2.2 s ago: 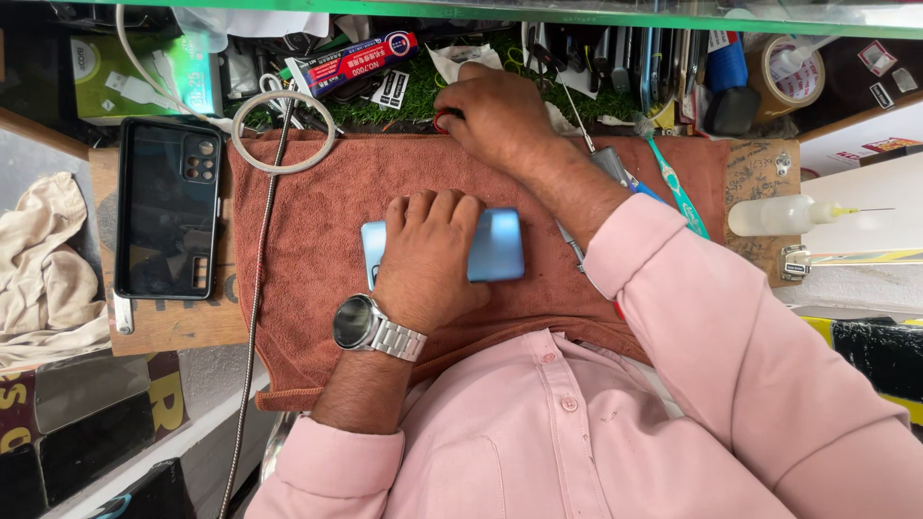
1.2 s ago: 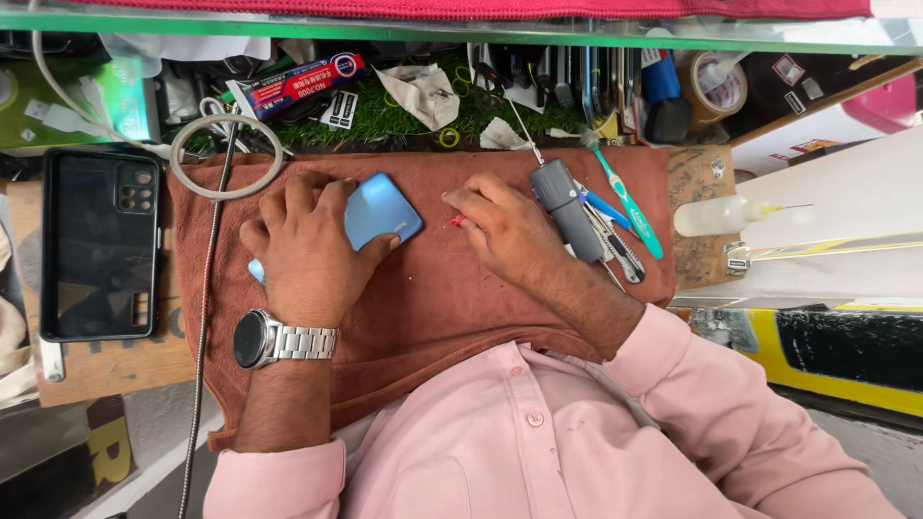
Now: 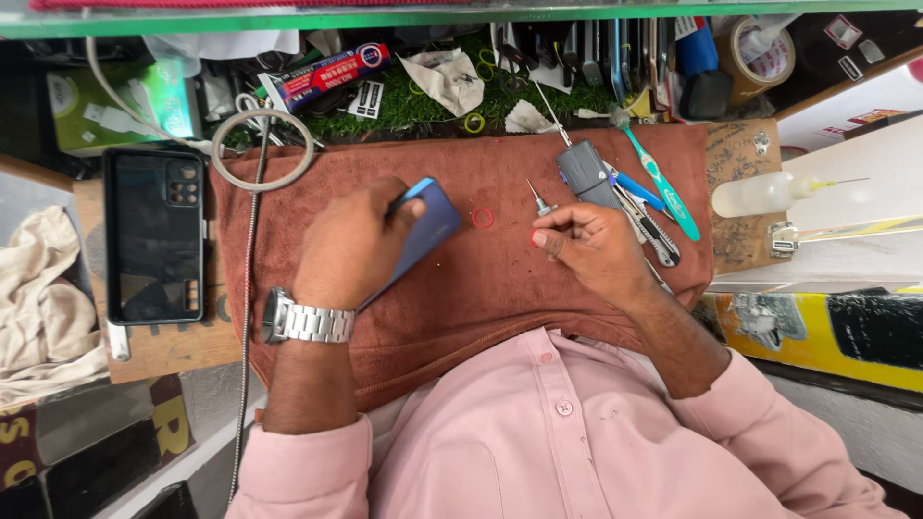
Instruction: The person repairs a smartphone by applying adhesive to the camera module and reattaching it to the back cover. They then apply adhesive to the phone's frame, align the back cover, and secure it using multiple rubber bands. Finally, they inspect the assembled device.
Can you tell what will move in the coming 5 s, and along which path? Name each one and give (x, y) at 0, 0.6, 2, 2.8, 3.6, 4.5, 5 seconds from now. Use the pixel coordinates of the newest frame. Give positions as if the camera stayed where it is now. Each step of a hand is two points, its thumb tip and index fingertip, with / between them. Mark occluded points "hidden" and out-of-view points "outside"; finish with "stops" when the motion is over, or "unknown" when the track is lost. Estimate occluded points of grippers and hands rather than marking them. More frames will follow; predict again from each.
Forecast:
light blue smartphone: (404, 238) (501, 274) (504, 257) (427, 207) (416, 205) (414, 191) (411, 225)
red rubber band: (541, 238) (536, 226) (521, 234) (429, 202) (414, 209) (415, 201) (409, 223)
left hand: (422, 208)/(405, 204) (529, 261)/(535, 191) (508, 237)/(508, 197) (378, 195)/(408, 171) (345, 185)/(380, 183) (358, 195)/(390, 172) (376, 175)/(415, 194)
right hand: (539, 237)/(536, 226) (544, 243)/(546, 223) (572, 232)/(533, 196) (478, 212)/(458, 176) (466, 206)/(441, 192) (462, 198)/(434, 180) (480, 235)/(481, 227)

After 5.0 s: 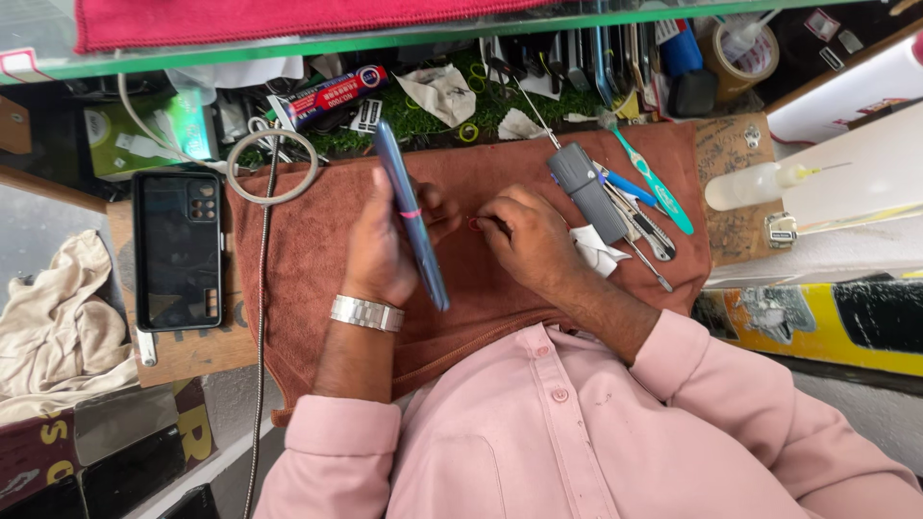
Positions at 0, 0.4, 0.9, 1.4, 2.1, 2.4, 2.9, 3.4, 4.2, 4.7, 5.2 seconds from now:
light blue smartphone: (412, 216) (423, 233) (484, 228) (507, 247) (502, 282) (460, 246) (447, 241) (467, 265) (472, 229) (469, 262) (440, 218)
red rubber band: (411, 215) (425, 227) (490, 233) (505, 252) (473, 245) (462, 243) (447, 239) (467, 268) (472, 237) (472, 264) (440, 216)
red rubber band: (475, 222) (512, 239) (588, 214) (516, 214) (484, 208) (470, 205) (451, 205) (480, 236) (476, 211) (486, 237) (431, 180)
yellow rubber band: hidden hidden hidden hidden hidden hidden hidden (463, 190) (544, 147) (494, 216) (424, 162)
left hand: (377, 171)/(415, 187) (429, 187)/(439, 208) (458, 193)/(518, 192) (469, 180)/(545, 218) (526, 255)/(529, 286) (436, 190)/(497, 209) (417, 193)/(484, 199) (436, 178)/(513, 230) (422, 181)/(508, 186) (469, 198)/(511, 226) (396, 170)/(450, 165)
right hand: (480, 223)/(481, 216) (550, 230)/(539, 248) (554, 289)/(562, 140) (582, 220)/(581, 242) (523, 291)/(496, 238) (495, 111)/(494, 93) (489, 65)/(492, 65) (481, 191)/(470, 181) (630, 111)/(588, 92) (512, 210)/(479, 200) (474, 70)/(482, 57)

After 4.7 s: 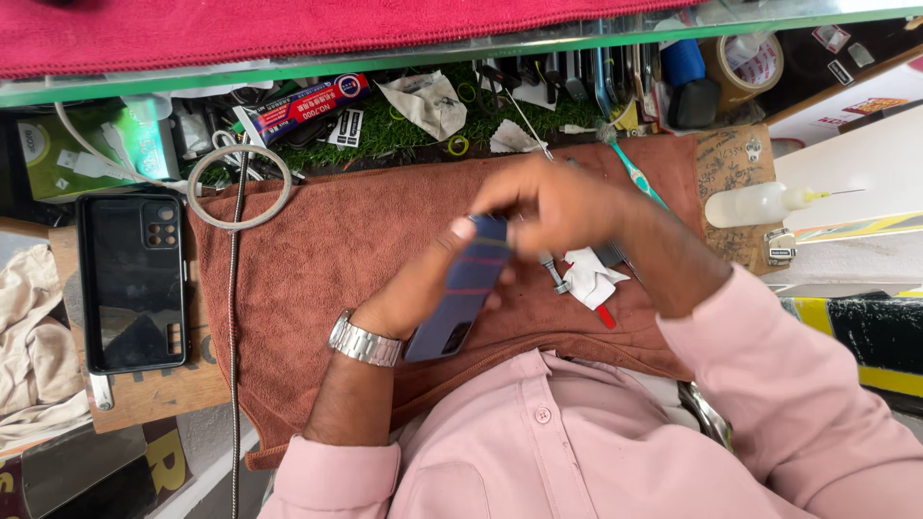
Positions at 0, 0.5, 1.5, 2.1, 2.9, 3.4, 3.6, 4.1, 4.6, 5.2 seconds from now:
light blue smartphone: (461, 288) (430, 242) (532, 258) (532, 256) (543, 226) (532, 279) (476, 249) (385, 202) (384, 197) (425, 224)
red rubber band: (464, 291) (430, 239) (527, 277) (528, 276) (529, 273) (484, 264) (470, 262) (392, 211) (389, 205) (432, 237)
red rubber band: (479, 262) (421, 201) (507, 311) (513, 304) (521, 293) (474, 293) (460, 293) (405, 244) (402, 239) (440, 269)
yellow rubber band: (489, 242) (413, 182) (494, 330) hidden hidden hidden (448, 313) (411, 264) (409, 258) (445, 287)
yellow rubber band: hidden hidden hidden (524, 207) (597, 162) (523, 273) (481, 237) (385, 182) (382, 178) (426, 211)
yellow rubber band: (457, 144) (457, 144) (457, 144) (457, 144) (457, 144) (457, 144) (457, 144) (462, 139) (471, 225) (482, 228)
left hand: (461, 223)/(505, 249) (382, 192)/(440, 184) (405, 211)/(540, 241) (541, 273)/(540, 254) (507, 258)/(549, 212) (525, 298)/(532, 307) (451, 218)/(503, 241) (329, 182)/(410, 168) (333, 184)/(409, 168) (380, 211)/(446, 177)
right hand: (507, 236)/(473, 224) (465, 81)/(473, 67) (560, 224)/(548, 191) (546, 276)/(515, 210) (616, 161)/(609, 113) (549, 296)/(520, 254) (514, 148)/(511, 142) (468, 143)/(477, 139) (499, 242)/(473, 226) (530, 223)/(523, 208)

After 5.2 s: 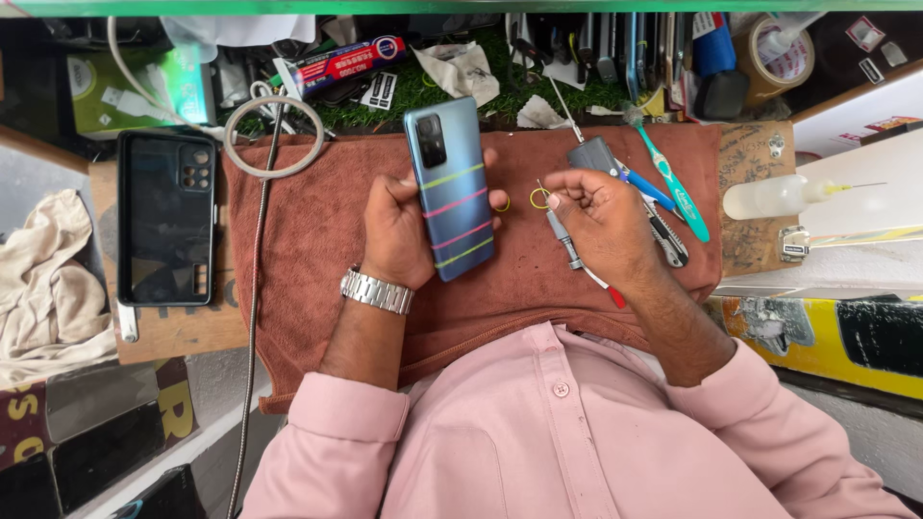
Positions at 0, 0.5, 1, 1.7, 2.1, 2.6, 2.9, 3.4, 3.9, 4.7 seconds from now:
light blue smartphone: (450, 189) (507, 220) (539, 240) (509, 215) (584, 238) (581, 261) (607, 240) (632, 219) (397, 177) (516, 277)
red rubber band: (456, 203) (514, 242) (540, 262) (519, 233) hidden hidden hidden hidden (399, 185) (509, 296)
red rubber band: (461, 235) (515, 274) (535, 297) (525, 274) hidden hidden hidden hidden (421, 218) (491, 327)
yellow rubber band: (464, 254) (517, 292) (533, 314) (529, 296) hidden hidden hidden hidden (433, 238) (484, 344)
yellow rubber band: (451, 176) (513, 214) (540, 234) (509, 202) hidden hidden hidden hidden (383, 158) (519, 272)
yellow rubber band: (541, 198) (556, 210) (674, 185) (611, 154) (587, 250) (597, 255) (533, 218) (444, 166) (373, 125) (531, 242)
yellow rubber band: (502, 203) (502, 203) (502, 203) (502, 203) (502, 203) (502, 203) (502, 203) (502, 203) (502, 203) (517, 184)
left hand: (407, 172)/(473, 144) (434, 198)/(557, 186) (467, 161)/(591, 191) (430, 144)/(568, 161) (610, 303)/(621, 236) (582, 245)/(616, 265) (583, 239)/(579, 219) (619, 220)/(625, 180) (325, 120)/(352, 109) (498, 179)/(578, 219)
right hand: (553, 198)/(546, 182) (578, 182)/(558, 175) (612, 281)/(662, 101) (887, 130)/(786, 182) (684, 246)/(638, 109) (655, 212)/(606, 199) (617, 232)/(611, 193) (639, 225)/(632, 196) (542, 196)/(540, 178) (534, 188)/(529, 176)

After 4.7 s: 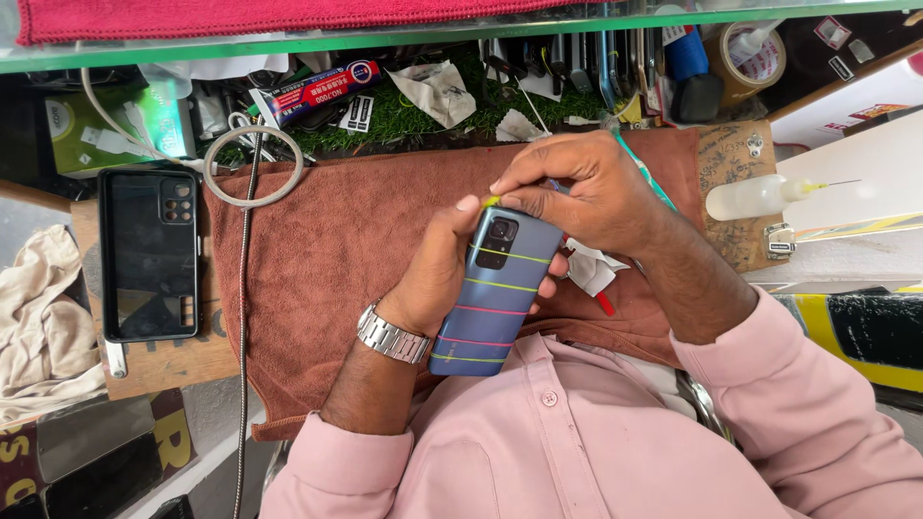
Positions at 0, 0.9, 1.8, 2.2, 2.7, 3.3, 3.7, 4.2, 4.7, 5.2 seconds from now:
light blue smartphone: (498, 291) (498, 255) (504, 267) (536, 203) (500, 307) (503, 327) (484, 278) (489, 271) (479, 227) (514, 256)
red rubber band: (492, 310) (499, 273) (509, 274) (504, 294) (499, 319) (502, 334) (483, 289) (487, 283) (505, 273) (521, 264)
red rubber band: (475, 342) (497, 305) (512, 314) (497, 327) (477, 342) (476, 352) (473, 322) (476, 315) (504, 307) (528, 299)
yellow rubber band: (469, 359) (495, 324) (514, 336) (492, 345) (466, 356) (461, 366) (468, 340) (471, 334) (507, 324) (539, 315)
yellow rubber band: (500, 285) (499, 247) (505, 242) (509, 268) (514, 298) (523, 316) (491, 264) (496, 258) (504, 249) (511, 240)
yellow rubber band: (511, 255) (501, 214) (503, 208) (518, 240) (536, 279) (545, 299) (498, 236) (506, 232) (468, 191) (501, 213)
yellow rubber band: (492, 200) (547, 168) (550, 189) (555, 148) (535, 249) (560, 288) (503, 218) (511, 213) (462, 172) (495, 193)
left hand: (474, 195)/(556, 230) (451, 184)/(527, 157) (437, 170)/(538, 189) (522, 227)/(517, 203) (517, 222)/(560, 262) (548, 251)/(568, 288) (463, 200)/(528, 209) (470, 186)/(519, 188) (496, 198)/(427, 143) (180, 246)/(79, 220)
right hand: (509, 203)/(504, 191) (741, 143)/(623, 112) (628, 181)/(600, 225) (582, 148)/(562, 96) (542, 280)/(517, 248) (552, 287)/(544, 275) (559, 228)/(532, 195) (548, 225)/(537, 196) (505, 274)/(502, 217) (536, 262)/(521, 234)

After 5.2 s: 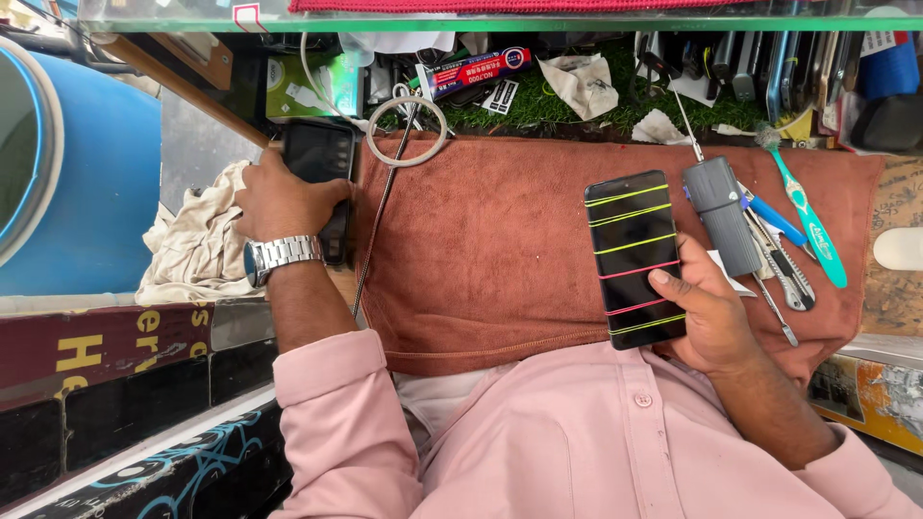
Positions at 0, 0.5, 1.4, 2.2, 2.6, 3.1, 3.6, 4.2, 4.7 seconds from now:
light blue smartphone: (635, 259) (708, 193) (573, 216) (562, 253) (686, 135) (842, 48) (826, 61) stops
black phone case: (317, 185) (565, 170) (570, 217) (560, 257) (683, 140) (840, 52) (825, 65) stops
red rubber band: (639, 270) (694, 221) (578, 232) (565, 259) (688, 148) hidden hidden hidden hidden
red rubber band: (639, 306) (662, 254) (594, 258) (589, 281) (702, 184) hidden hidden hidden hidden
yellow rubber band: (648, 324) (660, 273) (594, 274) (598, 298) (704, 205) hidden hidden hidden hidden
yellow rubber band: (635, 244) (704, 191) (569, 210) (548, 244) (677, 122) hidden hidden hidden hidden
yellow rubber band: (630, 215) (716, 154) (555, 187) (527, 225) (673, 90) hidden hidden hidden hidden
yellow rubber band: (627, 195) (724, 128) (546, 171) (626, 103) (666, 70) hidden hidden hidden hidden
left hand: (341, 192)/(279, 158) (543, 137)/(544, 115) (520, 140)/(527, 159) (544, 177)/(534, 199) (503, 125)/(532, 146) (546, 142)/(546, 144) (644, 340)/(684, 320) (663, 489)/(690, 403) (689, 518)/(717, 402)
right hand: (657, 270)/(646, 240) (686, 233)/(749, 160) (618, 270)/(603, 253) (618, 276)/(598, 262) (757, 186)/(729, 180) (864, 75)/(898, 44) outside outside outside

